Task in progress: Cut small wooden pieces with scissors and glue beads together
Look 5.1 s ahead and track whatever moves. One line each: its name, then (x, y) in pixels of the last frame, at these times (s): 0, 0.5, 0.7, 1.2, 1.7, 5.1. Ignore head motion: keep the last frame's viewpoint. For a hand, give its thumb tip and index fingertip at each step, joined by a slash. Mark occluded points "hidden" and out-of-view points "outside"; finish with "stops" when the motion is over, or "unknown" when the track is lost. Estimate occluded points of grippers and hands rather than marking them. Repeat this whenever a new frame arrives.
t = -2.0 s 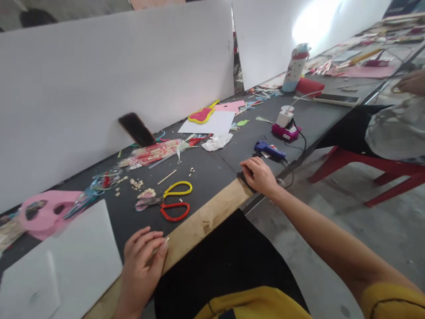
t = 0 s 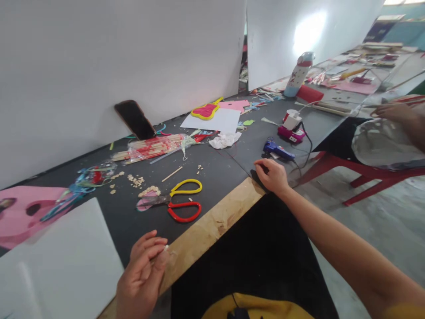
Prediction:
short wooden stick piece: (166, 247) (164, 244) (165, 243) (165, 246) (237, 236) (230, 226)
left hand: (163, 254)/(165, 251) (165, 249)/(164, 248) (165, 248)/(165, 246) (166, 250)/(165, 248) (229, 235)/(237, 233) (233, 230)/(234, 231)
right hand: (257, 165)/(253, 165) (268, 165)/(262, 163) (272, 163)/(265, 161) (265, 168)/(258, 166) (329, 179)/(325, 176) (262, 205)/(258, 201)

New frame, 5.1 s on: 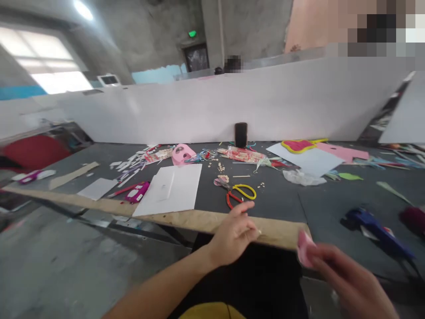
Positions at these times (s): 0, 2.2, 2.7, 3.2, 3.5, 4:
short wooden stick piece: (258, 232) (204, 211) (205, 210) (208, 214) stops
round pink cutout: (305, 249) hidden (384, 187) (384, 187) hidden hidden
left hand: (259, 236)/(259, 238) (202, 211)/(204, 213) (201, 209)/(204, 212) (204, 211)/(206, 217) (204, 213)/(207, 218) (205, 215)/(207, 217)

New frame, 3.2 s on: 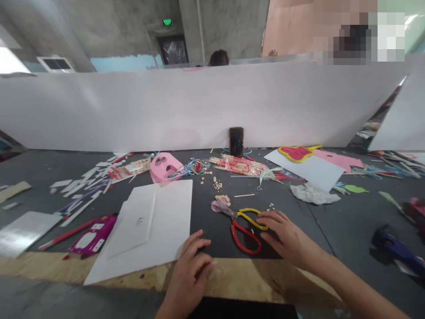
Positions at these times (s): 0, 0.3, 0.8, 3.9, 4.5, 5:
scissors with red and yellow handles: (242, 223) (242, 223) (235, 223) (284, 206) (282, 201) (282, 201)
short wooden stick piece: (214, 262) (215, 265) (216, 269) (153, 186) (200, 187) (222, 212)
left hand: (207, 259)/(211, 266) (207, 262)/(213, 269) (210, 268)/(214, 272) (174, 180)/(177, 171) (200, 189)/(203, 191) (219, 211)/(221, 214)
right hand: (264, 231)/(254, 222) (269, 243)/(259, 232) (243, 230)/(239, 216) (283, 208)/(280, 206) (223, 206)/(224, 199) (223, 200)/(227, 193)

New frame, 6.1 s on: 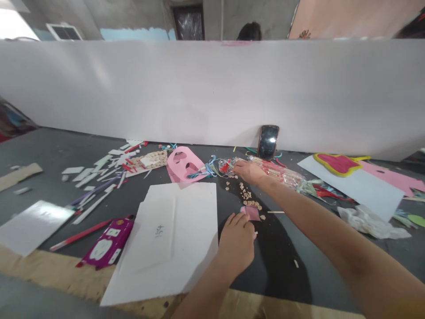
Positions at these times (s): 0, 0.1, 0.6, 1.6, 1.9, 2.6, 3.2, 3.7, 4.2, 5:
scissors with red and yellow handles: (364, 252) (364, 252) (364, 252) (355, 253) (348, 249) (330, 264) (309, 279) (312, 282) stops
short wooden stick piece: (256, 233) (257, 233) (265, 252) (298, 261) (289, 247) (280, 238) (277, 241) (278, 243) stops
clear bag of beads with red label: (226, 167) (227, 169) (233, 203) (231, 211) stops
left hand: (253, 233)/(254, 230) (253, 233)/(254, 230) (263, 253)/(261, 250) (303, 268)/(297, 266) (297, 252)/(291, 251) (283, 238)/(283, 247) (285, 244)/(284, 249) (288, 247)/(285, 249) (286, 245)/(284, 249) (287, 248)/(286, 254)
right hand: (234, 177)/(232, 171) (238, 180)/(235, 176) (248, 213)/(245, 215) (380, 258)/(365, 242) (372, 264)/(363, 248) unknown

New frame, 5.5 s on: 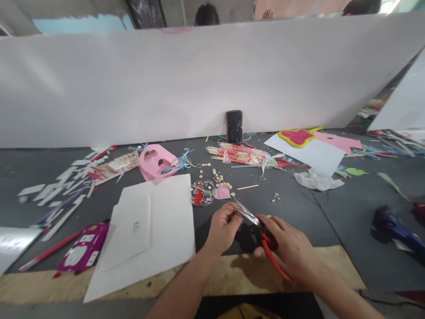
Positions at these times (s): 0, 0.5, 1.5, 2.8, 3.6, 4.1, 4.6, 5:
left hand: (243, 211)/(246, 216) (248, 212)/(250, 221) (248, 215)/(251, 221) (249, 214)/(252, 222) (245, 215)/(247, 218) (248, 216)/(252, 220) (248, 218)/(251, 224) (251, 217)/(253, 224)

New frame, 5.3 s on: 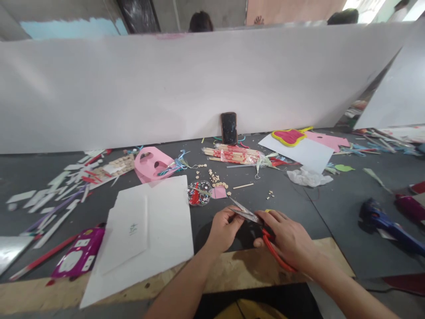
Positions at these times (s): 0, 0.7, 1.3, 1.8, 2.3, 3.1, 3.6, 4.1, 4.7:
scissors with red and yellow handles: (262, 228) (264, 231) (274, 230) (267, 223) (264, 222) (266, 221) stops
short wooden stick piece: (237, 213) (238, 211) (251, 207) (246, 207) (242, 207) (243, 205) (242, 199) (245, 206) (244, 206)
left hand: (246, 213)/(250, 219) (245, 212)/(246, 212) (254, 205)/(259, 209) (249, 208)/(251, 209) (247, 208)/(249, 210) (246, 207)/(249, 209) (244, 202)/(245, 205) (248, 206)/(250, 210) (249, 207)/(251, 211)
right hand: (258, 236)/(256, 215) (270, 242)/(261, 217) (268, 235)/(272, 225) (260, 231)/(264, 217) (258, 231)/(263, 216) (261, 234)/(264, 215) (262, 236)/(266, 218) (261, 235)/(270, 227) (260, 238)/(266, 218)

